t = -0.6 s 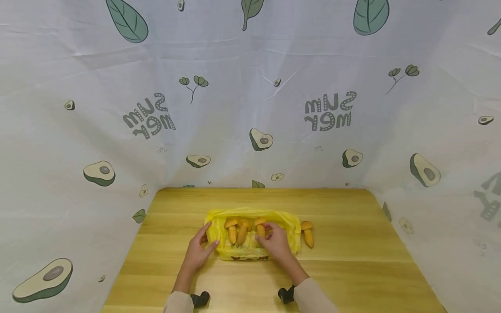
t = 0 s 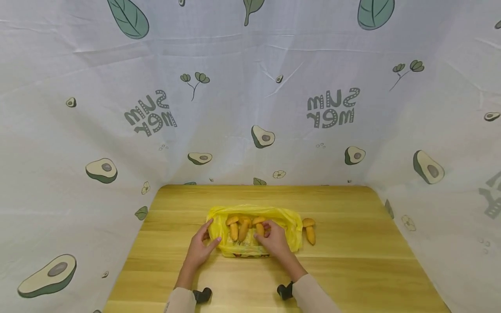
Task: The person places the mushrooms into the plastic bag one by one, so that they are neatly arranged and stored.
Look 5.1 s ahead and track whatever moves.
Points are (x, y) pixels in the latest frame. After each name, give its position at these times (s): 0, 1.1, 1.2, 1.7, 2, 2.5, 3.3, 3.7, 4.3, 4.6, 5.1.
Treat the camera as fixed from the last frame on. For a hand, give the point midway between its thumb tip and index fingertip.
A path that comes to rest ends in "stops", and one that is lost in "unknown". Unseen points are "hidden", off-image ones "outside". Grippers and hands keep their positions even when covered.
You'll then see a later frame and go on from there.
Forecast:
right hand: (267, 232) (270, 234) (272, 234) (282, 233) (285, 232) (292, 230) (307, 228) (315, 227) (321, 231) (323, 232) (320, 236)

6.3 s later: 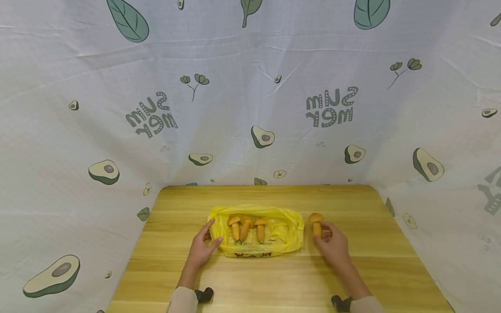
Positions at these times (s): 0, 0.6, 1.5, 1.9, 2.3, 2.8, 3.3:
orange-yellow mushroom: (317, 224) (312, 221) (296, 220) (291, 222) (286, 223) (282, 226) (277, 227)
right hand: (328, 232) (322, 227) (306, 227) (300, 229) (295, 230) (291, 234) (286, 233)

